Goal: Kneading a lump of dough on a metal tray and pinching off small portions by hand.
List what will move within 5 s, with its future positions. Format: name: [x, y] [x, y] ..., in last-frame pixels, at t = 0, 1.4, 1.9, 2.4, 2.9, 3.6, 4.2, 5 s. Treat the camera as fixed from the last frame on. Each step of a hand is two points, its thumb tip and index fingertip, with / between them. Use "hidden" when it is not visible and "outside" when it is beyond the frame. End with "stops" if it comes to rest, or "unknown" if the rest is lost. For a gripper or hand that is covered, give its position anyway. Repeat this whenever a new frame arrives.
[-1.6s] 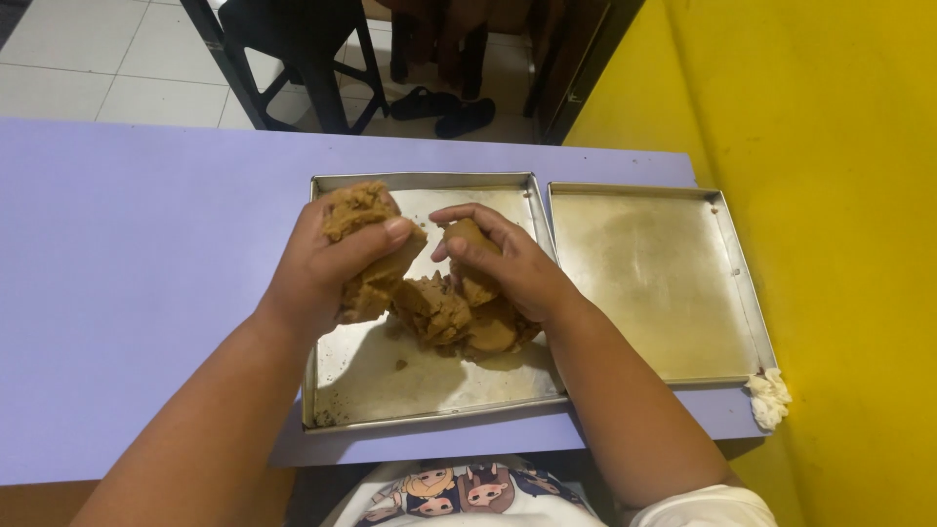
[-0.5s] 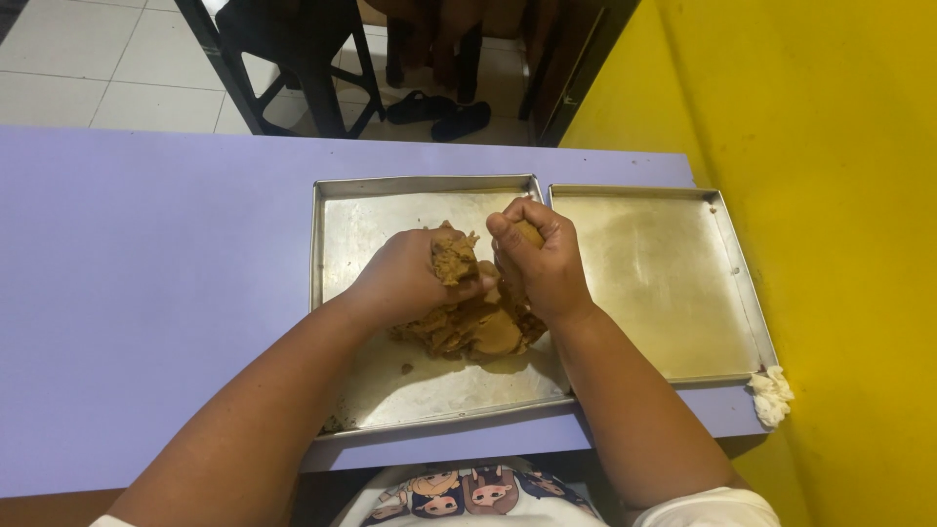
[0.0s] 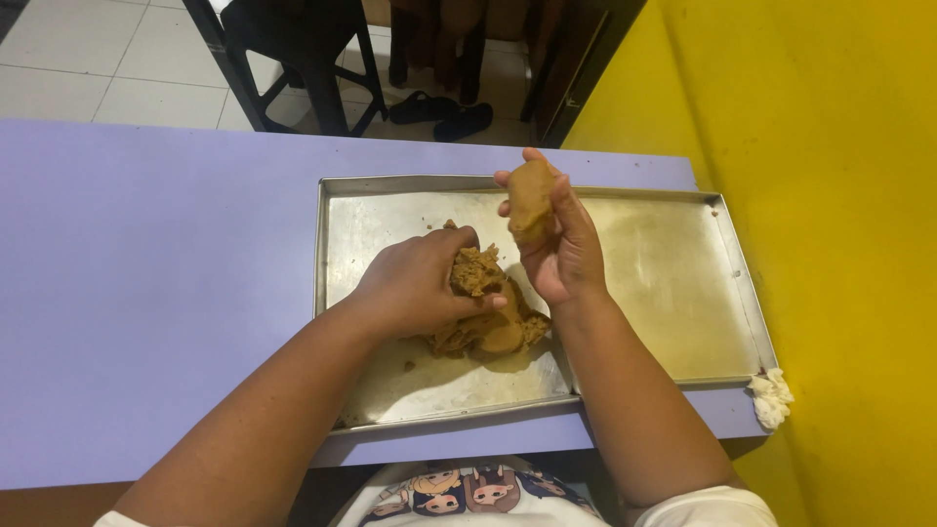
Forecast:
large lump of brown dough: [480, 307] [499, 317] [503, 323] [510, 326] [512, 325] [506, 327] [472, 322] [472, 322]
fist-sized ball of brown dough: [531, 203] [546, 209] [554, 249] [544, 188] [577, 218] [681, 87] [754, 126] [738, 131]
left hand: [496, 307]/[473, 256] [511, 354]/[510, 260] [492, 352]/[498, 301] [491, 339]/[505, 302] [528, 363]/[515, 293] [497, 337]/[511, 319] [448, 237]/[472, 228] [424, 226]/[434, 226]
right hand: [563, 176]/[531, 155] [586, 164]/[522, 157] [574, 187]/[555, 224] [567, 184]/[543, 138] [588, 177]/[579, 160] [795, 50]/[704, 29] [828, 103]/[777, 40] [797, 111]/[770, 44]

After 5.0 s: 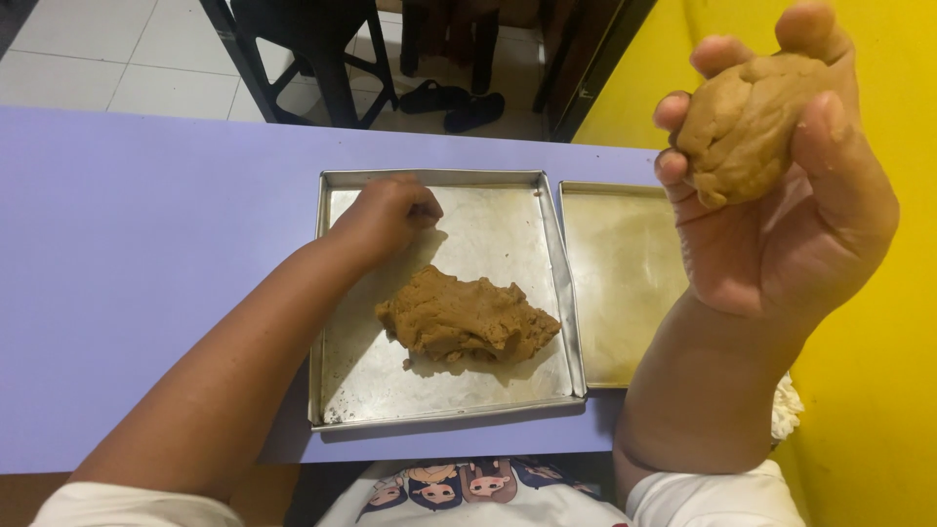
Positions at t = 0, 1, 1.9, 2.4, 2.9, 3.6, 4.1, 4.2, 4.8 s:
large lump of brown dough: [468, 319] [483, 319] [469, 316] [496, 323] [493, 323] [478, 322] stops
fist-sized ball of brown dough: [754, 127] [842, 100] [834, 102] [801, 115] [769, 84] [522, 234] [462, 210] [464, 207] [473, 207]
left hand: [427, 219]/[437, 220] [457, 324]/[486, 303] [405, 295]/[435, 270] [499, 363]/[517, 287] [455, 344]/[514, 295] [455, 170]/[484, 160] [421, 151]/[473, 164] [422, 150]/[471, 159] [450, 185]/[487, 179]
right hand: [819, 107]/[793, 33] [928, 92]/[904, 5] [912, 81]/[888, 4] [887, 81]/[845, 10] [802, 100]/[807, 13] [516, 169]/[509, 200] [451, 236]/[428, 183] [461, 231]/[437, 173] [471, 239]/[451, 153]

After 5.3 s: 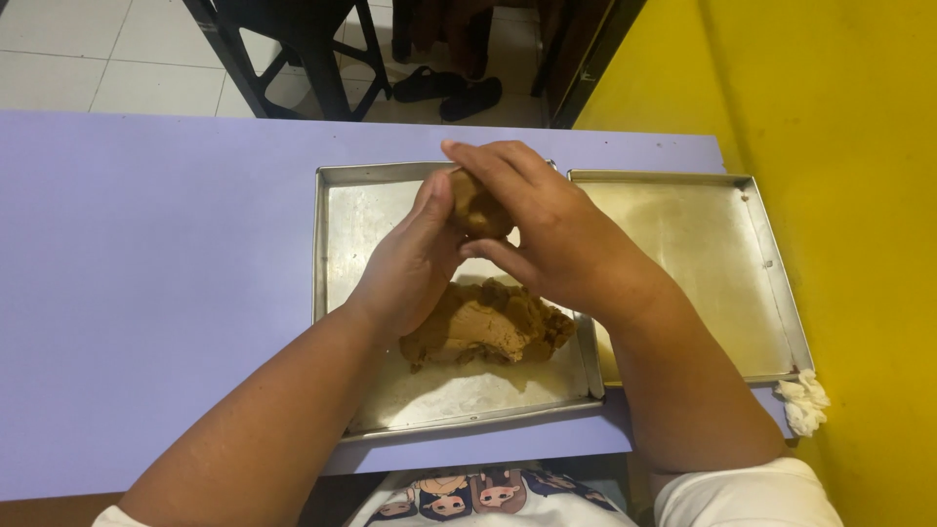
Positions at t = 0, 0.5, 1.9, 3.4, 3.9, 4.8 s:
fist-sized ball of brown dough: [479, 205] [473, 204] [476, 203] [458, 209] stops
small dough piece: hidden hidden hidden hidden [504, 192] [549, 151]
left hand: [441, 178]/[490, 178] [454, 181]/[481, 154] [462, 184]/[478, 172] [469, 200]/[472, 179] [476, 211]/[469, 188] [465, 197]/[460, 179]
right hand: [467, 247]/[449, 145] [475, 225]/[459, 172] [497, 217]/[479, 177] [491, 221]/[476, 174] [494, 206]/[490, 187] [519, 163]/[505, 159]

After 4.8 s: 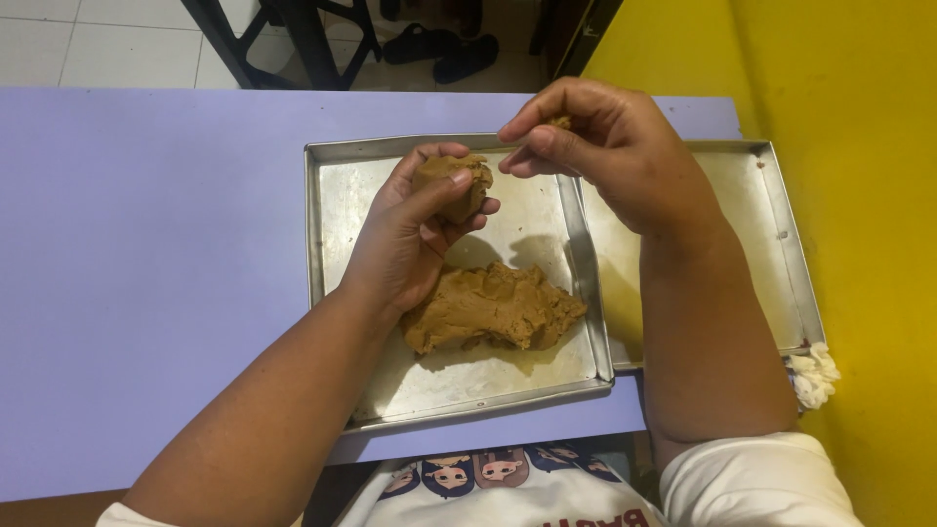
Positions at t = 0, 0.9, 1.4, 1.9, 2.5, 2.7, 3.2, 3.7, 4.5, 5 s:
small dough piece: [561, 124] [550, 132] [528, 158] stops
small dough piece: hidden hidden hidden hidden hidden [514, 159] [526, 132] [525, 156] [524, 191] [524, 191]
left hand: [467, 177]/[461, 155] [468, 179]/[460, 158] [470, 181]/[461, 156] [466, 171]/[482, 165] [481, 182]/[483, 164] [479, 179]/[483, 162] [459, 172]/[463, 157] [458, 172]/[462, 156] [462, 173]/[461, 152] [474, 181]/[472, 154]
right hand: [527, 138]/[511, 134] [535, 149]/[520, 114] [566, 121]/[557, 86] [490, 223]/[456, 150] [486, 192]/[486, 164] [496, 178]/[490, 148] [544, 133]/[513, 104] [540, 130]/[524, 130] [557, 123]/[538, 102] [475, 211]/[461, 152]

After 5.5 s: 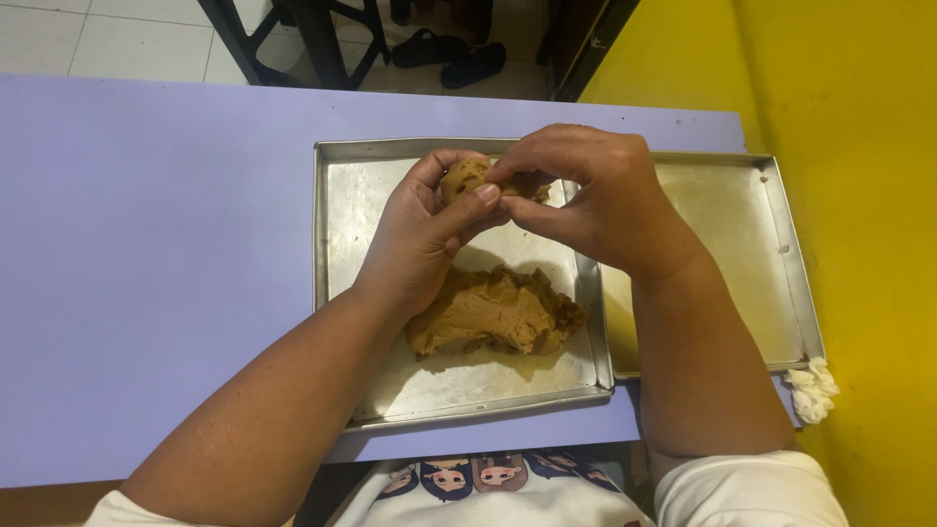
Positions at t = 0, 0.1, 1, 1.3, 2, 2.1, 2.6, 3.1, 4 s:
small dough piece: hidden [517, 180] [509, 165] [510, 173] [536, 152] [529, 151] [499, 162] stops
left hand: [494, 191]/[483, 166] [492, 189]/[483, 166] [482, 184]/[470, 152] [485, 184]/[468, 153] [470, 171]/[459, 149] [465, 169]/[458, 149] [469, 174]/[464, 151] [475, 173]/[475, 146] [489, 188]/[483, 160]
right hand: [490, 196]/[491, 180] [499, 192]/[497, 176] [498, 191]/[482, 143] [494, 194]/[485, 156] [515, 166]/[525, 147] [518, 158]/[511, 141] [546, 131]/[529, 104] [511, 179]/[496, 148] [506, 187]/[506, 164]

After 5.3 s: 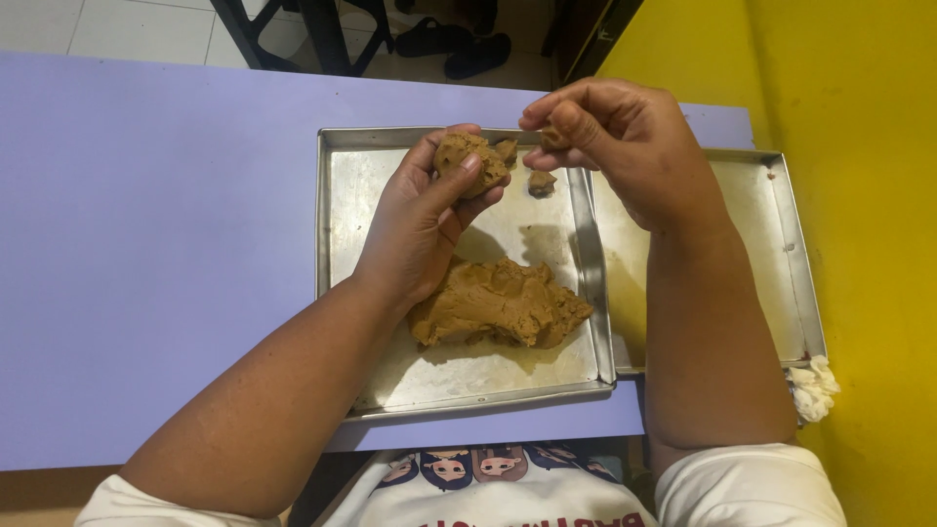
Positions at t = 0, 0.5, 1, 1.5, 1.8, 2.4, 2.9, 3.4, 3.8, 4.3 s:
small dough piece: [555, 138] [539, 155] [525, 170] [514, 183] stops
small dough piece: hidden hidden hidden hidden hidden hidden [516, 167] [533, 133] [519, 135] [503, 146]
left hand: [478, 159]/[478, 134] [475, 158]/[474, 135] [470, 158]/[469, 135] [478, 160]/[475, 140] [483, 164]/[480, 131] [489, 170]/[478, 145] [491, 171]/[473, 145] [476, 164]/[459, 139] [479, 164]/[462, 141] [481, 162]/[468, 135]
right hand: [556, 110]/[532, 117] [533, 146]/[525, 133] [528, 164]/[522, 156] [551, 134]/[535, 123] [496, 208]/[486, 130] [487, 192]/[494, 156] [503, 181]/[500, 151] [527, 149]/[529, 121] [533, 142]/[512, 112] [510, 142]/[496, 129]

